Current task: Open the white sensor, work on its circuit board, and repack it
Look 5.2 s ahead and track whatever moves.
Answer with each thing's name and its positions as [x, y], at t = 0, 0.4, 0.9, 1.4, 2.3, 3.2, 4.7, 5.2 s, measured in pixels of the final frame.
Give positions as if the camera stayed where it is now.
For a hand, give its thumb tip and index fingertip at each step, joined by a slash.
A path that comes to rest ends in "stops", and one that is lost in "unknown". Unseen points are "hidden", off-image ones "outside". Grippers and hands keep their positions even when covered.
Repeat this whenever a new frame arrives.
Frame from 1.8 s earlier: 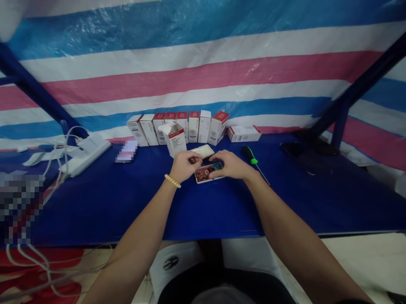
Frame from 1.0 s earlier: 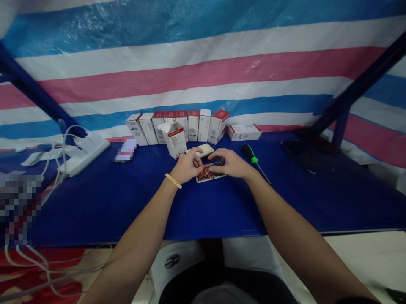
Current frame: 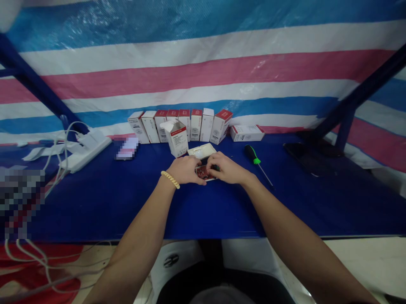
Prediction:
white sensor base with circuit board: [209, 172] [210, 170] [212, 172] [214, 172] [218, 175] stops
green and black screwdriver: [256, 161] [256, 161] [256, 161] [256, 161] [256, 161] [263, 140] [224, 145] [224, 145]
left hand: [205, 183]/[200, 168] [206, 179]/[206, 164] [210, 181]/[209, 165] [210, 181]/[210, 166] [212, 183]/[210, 169] [210, 185]/[210, 174] stops
right hand: [208, 170]/[209, 173] [210, 170]/[210, 172] [211, 169]/[213, 173] [215, 169]/[214, 170] [214, 169]/[216, 169] [257, 136]/[258, 137] [222, 144]/[223, 138] [223, 144]/[223, 138]

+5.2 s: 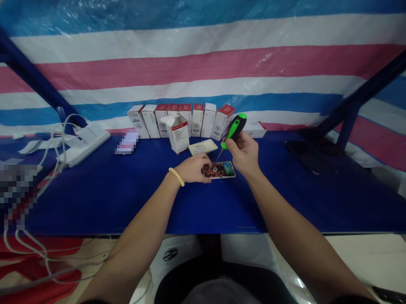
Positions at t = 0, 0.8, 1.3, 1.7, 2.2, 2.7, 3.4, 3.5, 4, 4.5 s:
left hand: [210, 181]/[211, 170] [210, 169]/[210, 168] [210, 170]/[210, 170] [211, 170]/[210, 170] [211, 170]/[210, 170] [208, 165]/[211, 161] [214, 159]/[219, 160] [214, 159]/[219, 161] [217, 162]/[219, 163] [219, 163]/[216, 161]
right hand: [225, 139]/[225, 133] [222, 141]/[223, 135] [228, 137]/[228, 130] [226, 138]/[226, 131] [227, 138]/[226, 133] [221, 141]/[223, 132] [220, 144]/[217, 134] [217, 146]/[216, 135] [219, 145]/[218, 134] [210, 149]/[217, 139]

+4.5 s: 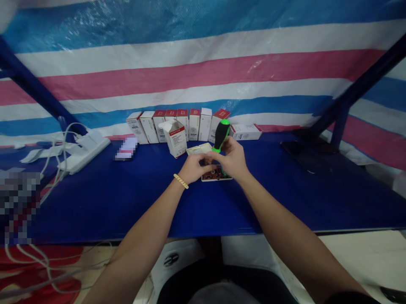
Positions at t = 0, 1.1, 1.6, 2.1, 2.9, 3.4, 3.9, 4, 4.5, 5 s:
white sensor cover: [199, 149] [199, 149] [199, 149] [199, 149] [199, 149] [201, 151] [203, 150] [206, 148] [216, 148] [221, 153]
green and black screwdriver: [218, 146] [217, 145] [215, 147] [228, 137] [252, 142] [252, 153] [255, 154] stops
left hand: [216, 166]/[213, 164] [214, 167]/[216, 166] [211, 183]/[211, 166] [211, 181]/[212, 162] [210, 174]/[209, 161] [192, 161]/[193, 155] [195, 149]/[196, 150] [193, 145]/[195, 148] [198, 152]/[200, 152] [207, 180]/[206, 166]
right hand: [207, 153]/[213, 143] [213, 147]/[208, 143] [206, 150]/[206, 146] [218, 140]/[217, 137] [243, 138]/[245, 146] [244, 152]/[249, 152] [238, 144]/[243, 135] [222, 151]/[224, 132] [217, 159]/[215, 140] [223, 166]/[220, 150]

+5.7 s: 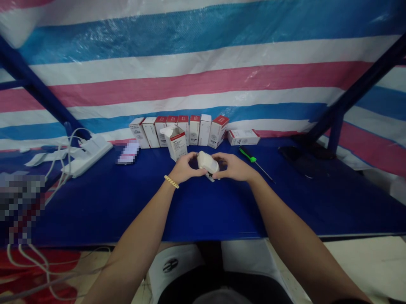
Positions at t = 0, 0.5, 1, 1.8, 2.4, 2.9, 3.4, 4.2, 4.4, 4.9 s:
white sensor base with circuit board: [209, 173] [206, 173] [204, 163] [199, 160] [202, 158] [202, 156] [202, 158] [210, 155] [208, 157] [205, 159]
white sensor cover: [208, 163] [208, 163] [205, 157] [200, 155] [203, 154] [202, 151] [202, 152] [209, 150] [208, 153] [203, 153]
left hand: [207, 171]/[203, 158] [209, 169]/[206, 154] [197, 148]/[199, 150] [188, 143]/[195, 148] [189, 144]/[194, 146] unknown
right hand: [212, 177]/[208, 159] [211, 179]/[206, 162] [207, 165]/[204, 146] [202, 174]/[199, 147] [207, 166]/[204, 146] [210, 161]/[208, 147] [212, 157]/[211, 147] [215, 158]/[215, 147] [214, 159]/[213, 149] [209, 164]/[209, 159]

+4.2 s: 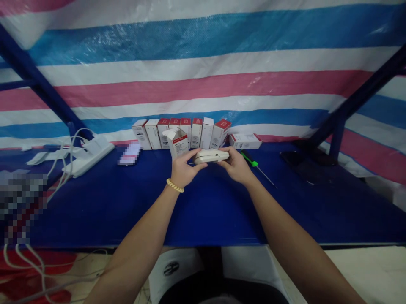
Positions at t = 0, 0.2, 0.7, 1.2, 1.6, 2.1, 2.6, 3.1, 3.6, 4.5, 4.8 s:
white sensor base with circuit board: [212, 159] [210, 161] [207, 162] [208, 163] [209, 166] [211, 170] [207, 162] [213, 174] [212, 172] stops
white sensor cover: [212, 154] [210, 156] [206, 157] [207, 158] [208, 161] [211, 164] [209, 158] [215, 169] [214, 166] [212, 166] [211, 166]
left hand: [206, 165]/[200, 148] [209, 166]/[204, 150] [212, 164]/[207, 149] [213, 164]/[210, 151] [215, 165]/[211, 153] [218, 172]/[213, 155] [211, 164]/[200, 147] [213, 174]/[206, 155] [212, 166]/[205, 155] [216, 175]/[206, 153] [217, 175]/[207, 153]
right hand: [216, 161]/[217, 150] [216, 162]/[215, 153] [211, 168]/[211, 162] [209, 171]/[208, 165] [208, 175]/[206, 169] [211, 174]/[209, 170] [216, 169]/[219, 162] [213, 173]/[207, 159] [213, 167]/[210, 154] [211, 170]/[208, 155] [211, 171]/[206, 155]

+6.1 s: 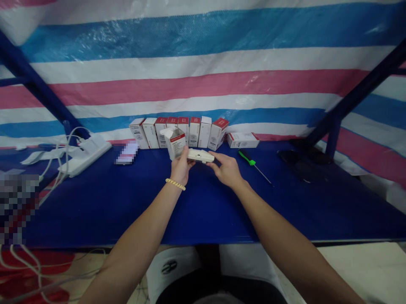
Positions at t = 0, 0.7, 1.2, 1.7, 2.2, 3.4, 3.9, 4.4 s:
white sensor base with circuit board: [200, 159] [206, 165] [207, 166] [202, 167] [202, 169] hidden hidden hidden
white sensor cover: [201, 155] [206, 160] [207, 161] [202, 164] [202, 165] [206, 171] stops
left hand: [188, 144]/[191, 150] [205, 170]/[207, 152] [207, 168]/[208, 154] [202, 169]/[201, 159] [203, 170]/[205, 158] [209, 176]/[207, 163] [210, 176]/[207, 164] [214, 178]/[211, 164]
right hand: [207, 162]/[207, 152] [211, 164]/[205, 155] [208, 166]/[208, 156] [250, 154]/[248, 154] [230, 163]/[227, 161] [208, 172]/[210, 172] [208, 171]/[210, 171] [209, 172]/[215, 165]

